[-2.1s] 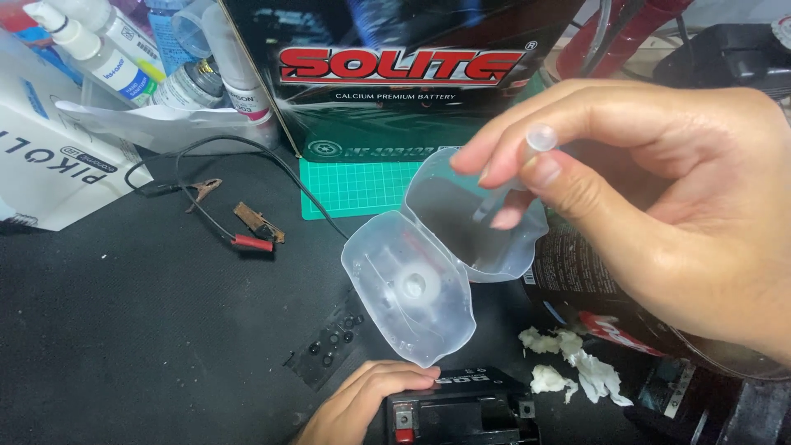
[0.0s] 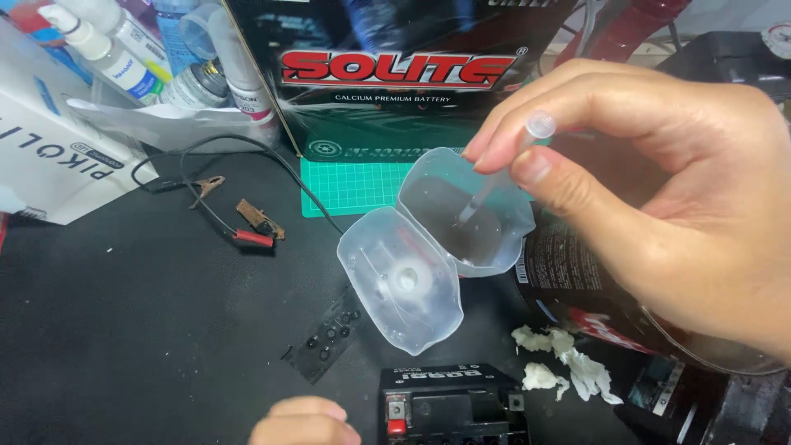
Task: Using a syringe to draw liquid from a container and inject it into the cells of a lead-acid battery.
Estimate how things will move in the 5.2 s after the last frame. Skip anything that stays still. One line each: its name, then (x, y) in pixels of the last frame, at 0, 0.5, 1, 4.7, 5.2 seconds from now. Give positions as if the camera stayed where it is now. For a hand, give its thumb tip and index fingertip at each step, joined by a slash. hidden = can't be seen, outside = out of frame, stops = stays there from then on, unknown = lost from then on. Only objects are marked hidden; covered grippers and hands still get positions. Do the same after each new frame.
clear plastic syringe: hidden (510, 172) (529, 168) hidden (724, 357)
left hand: (360, 444)/outside (425, 268)/(499, 214) (463, 258)/(505, 210) outside outside/(387, 397)

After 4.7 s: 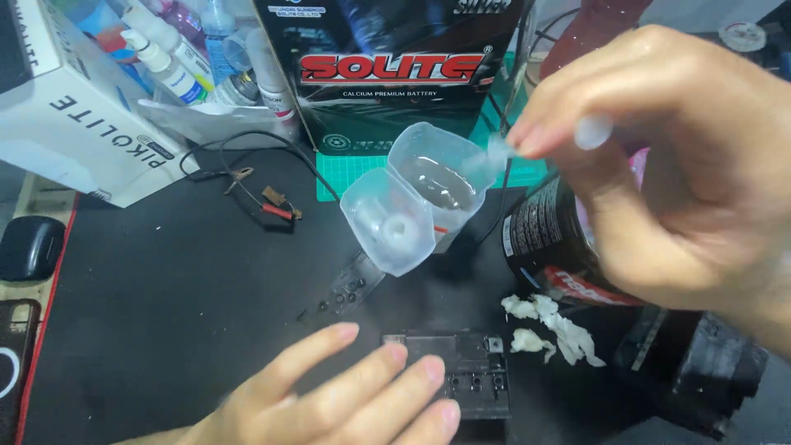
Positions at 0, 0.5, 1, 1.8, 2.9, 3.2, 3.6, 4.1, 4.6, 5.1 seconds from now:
clear plastic syringe: hidden (604, 232) (700, 433) outside outside outside outside outside outside outside
small black lead-acid battery with red terminal: (447, 377) (447, 377) (443, 371) (443, 381) (443, 396) stops
left hand: (434, 440)/(452, 400) (419, 440)/(379, 322) (426, 433)/(414, 342) (428, 441)/(415, 349) (430, 444)/(425, 355) stops

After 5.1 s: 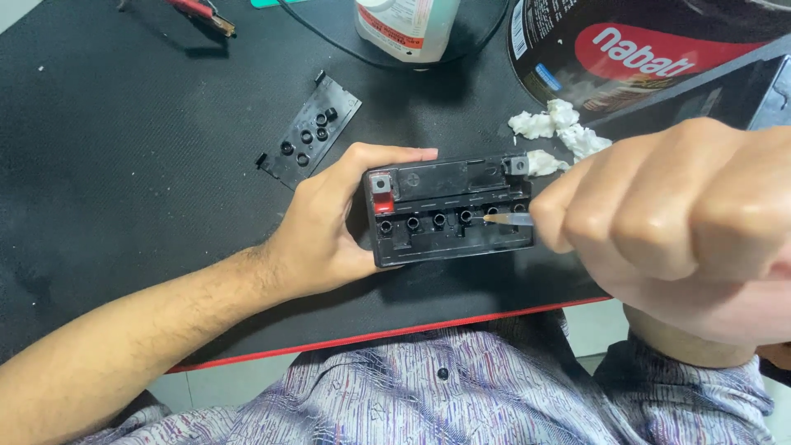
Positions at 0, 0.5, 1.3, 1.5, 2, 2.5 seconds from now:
clear plastic syringe: (643, 225) (599, 233) (565, 250) (545, 247) (540, 249) (517, 257)
right hand: (733, 249)/(744, 244) (705, 268)/(669, 272) (675, 287)/(641, 305) (665, 293)/(617, 295) (656, 293)/(614, 297) (627, 302)/(590, 306)

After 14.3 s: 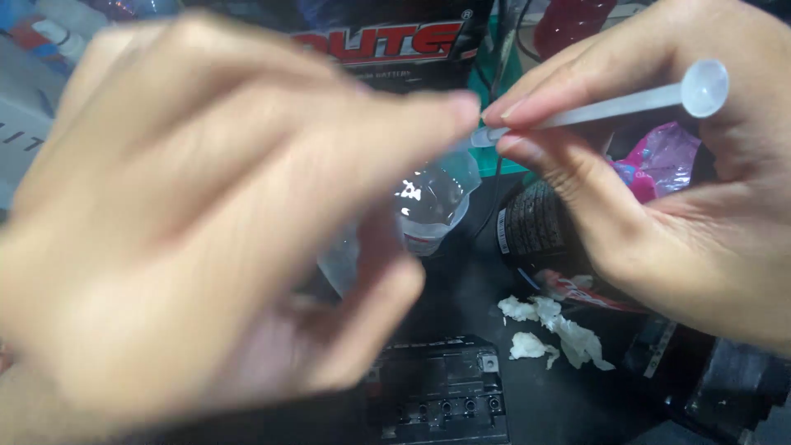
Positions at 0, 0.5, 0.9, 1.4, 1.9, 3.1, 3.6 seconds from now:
small black lead-acid battery with red terminal: (435, 393) (435, 393) (435, 393) (446, 405) (455, 419) stops
left hand: (354, 298)/(359, 270) outside outside/(357, 345) outside/(386, 396) outside/(391, 403) stops

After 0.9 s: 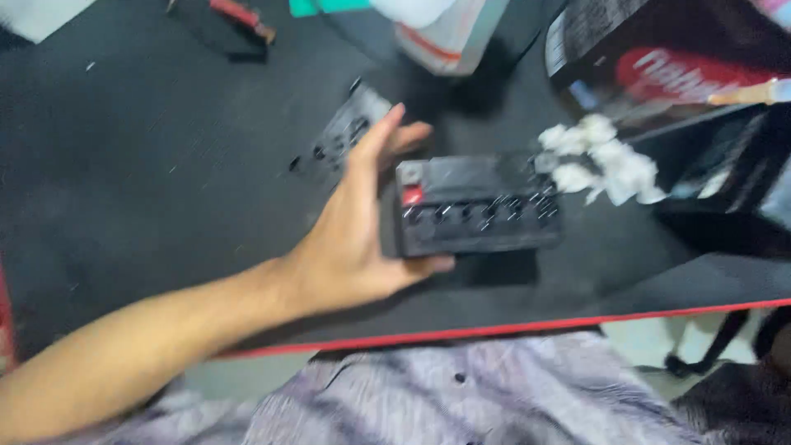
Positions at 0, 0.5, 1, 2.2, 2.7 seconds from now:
clear plastic syringe: hidden (646, 233) (598, 281) (626, 261) (612, 273)
small black lead-acid battery with red terminal: (478, 205) (496, 207) (505, 220) stops
left hand: (456, 262)/(407, 114) (453, 258)/(441, 170) stops

